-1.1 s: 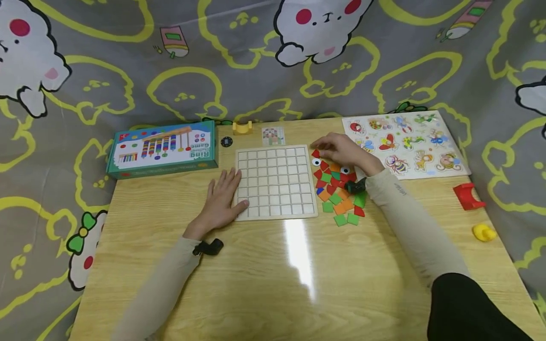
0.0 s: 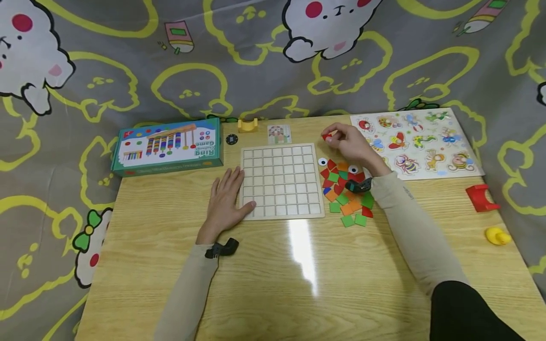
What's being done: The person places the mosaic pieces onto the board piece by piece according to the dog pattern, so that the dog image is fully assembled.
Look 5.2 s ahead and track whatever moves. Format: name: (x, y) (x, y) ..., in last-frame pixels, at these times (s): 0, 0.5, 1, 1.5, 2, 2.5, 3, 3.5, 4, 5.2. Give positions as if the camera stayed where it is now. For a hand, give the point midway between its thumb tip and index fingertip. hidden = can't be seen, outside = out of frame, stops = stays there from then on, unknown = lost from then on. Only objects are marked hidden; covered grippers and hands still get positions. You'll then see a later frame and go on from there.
red quarter-circle mosaic piece: (328, 137) (315, 137) (282, 143) (260, 148) (258, 153) stops
orange square mosaic piece: (342, 167) (342, 167) (342, 167) (342, 167) (342, 167) (342, 167) (342, 167) (342, 167) (342, 167) (325, 147)
right hand: (332, 138) (317, 136) (290, 143) (269, 148) (266, 153) (266, 153) (278, 147) (326, 146) (346, 160) (331, 147)

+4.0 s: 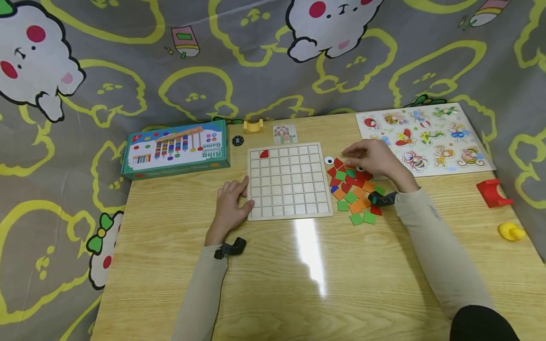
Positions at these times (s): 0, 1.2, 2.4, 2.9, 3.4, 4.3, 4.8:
orange square mosaic piece: (350, 167) (331, 146) (273, 151) stops
right hand: (352, 158) (337, 146) (282, 152) (282, 153) (303, 144) (342, 163) (345, 161)

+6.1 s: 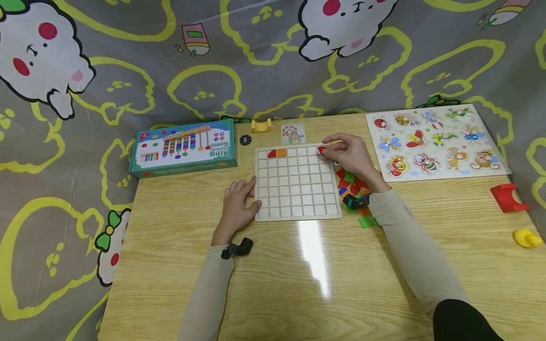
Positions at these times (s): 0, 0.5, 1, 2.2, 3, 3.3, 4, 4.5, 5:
red quarter-circle mosaic piece: (322, 151) (299, 145) (291, 151) stops
red quarter-circle mosaic piece: (340, 172) (340, 172) (340, 172) (340, 172) (341, 173) (341, 171) (341, 172) (332, 158) (311, 154)
right hand: (330, 147) (307, 147) (300, 152) (339, 145) (350, 173) (348, 172) (349, 172) (337, 160) (316, 157)

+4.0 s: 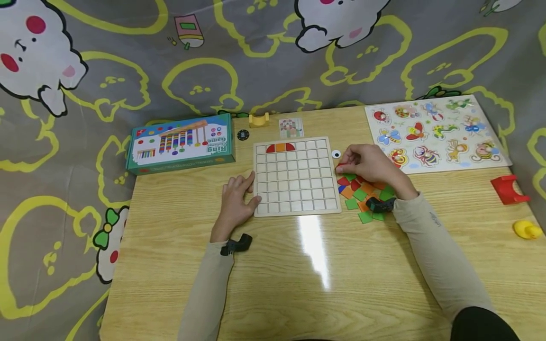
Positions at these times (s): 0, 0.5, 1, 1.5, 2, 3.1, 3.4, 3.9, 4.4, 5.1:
red quarter-circle mosaic piece: (340, 167) (330, 152) (309, 149) (291, 148) (271, 158) (261, 159) stops
right hand: (348, 166) (335, 155) (315, 151) (295, 148) (277, 158) (269, 157) (270, 158) (312, 158) (357, 172) (360, 174)

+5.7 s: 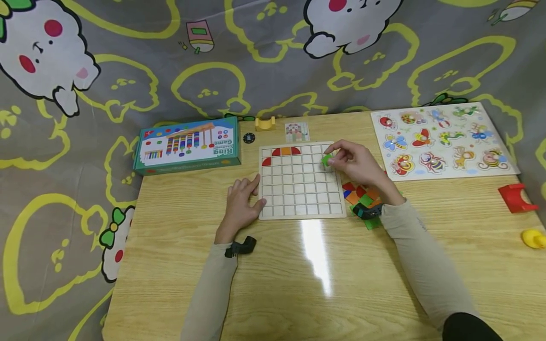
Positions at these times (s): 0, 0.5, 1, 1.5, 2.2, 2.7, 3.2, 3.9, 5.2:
green square mosaic piece: (328, 160) (283, 162) (268, 169) stops
red quarter-circle mosaic piece: (348, 187) (348, 187) (348, 187) (348, 187) (348, 187) (348, 187) (349, 186) (342, 171) (272, 174)
right hand: (335, 158) (293, 162) (276, 170) (277, 170) (293, 166) (350, 178) (357, 186) (349, 172) (280, 174)

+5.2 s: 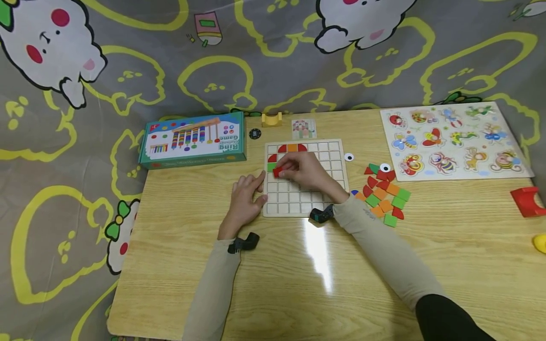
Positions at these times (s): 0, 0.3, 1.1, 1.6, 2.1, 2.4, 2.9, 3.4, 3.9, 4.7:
round white eye mosaic piece: (349, 156) (349, 156) (349, 156) (349, 156) (349, 156) (349, 156) (349, 156) (349, 157) (351, 158) (308, 154)
right hand: (286, 172) (282, 175) (281, 174) (281, 175) (284, 172) (315, 166) (374, 157) (358, 158) (357, 159) (315, 154)

